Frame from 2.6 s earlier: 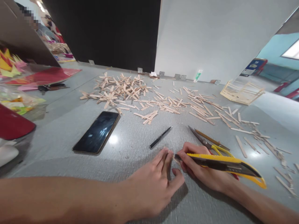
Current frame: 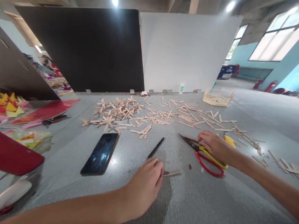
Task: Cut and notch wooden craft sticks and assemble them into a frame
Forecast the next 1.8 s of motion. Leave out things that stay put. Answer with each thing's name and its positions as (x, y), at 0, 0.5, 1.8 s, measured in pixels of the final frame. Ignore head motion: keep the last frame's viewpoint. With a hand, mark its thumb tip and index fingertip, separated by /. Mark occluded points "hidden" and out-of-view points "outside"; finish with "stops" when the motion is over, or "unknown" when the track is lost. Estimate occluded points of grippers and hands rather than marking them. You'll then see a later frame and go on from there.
wooden craft stick: (171, 174) (174, 165) (176, 171)
left hand: (158, 176)/(161, 181) (171, 170)/(168, 179) (169, 170)/(165, 182)
right hand: (199, 140)/(200, 144) (199, 159)/(193, 157) (209, 177)/(186, 171)

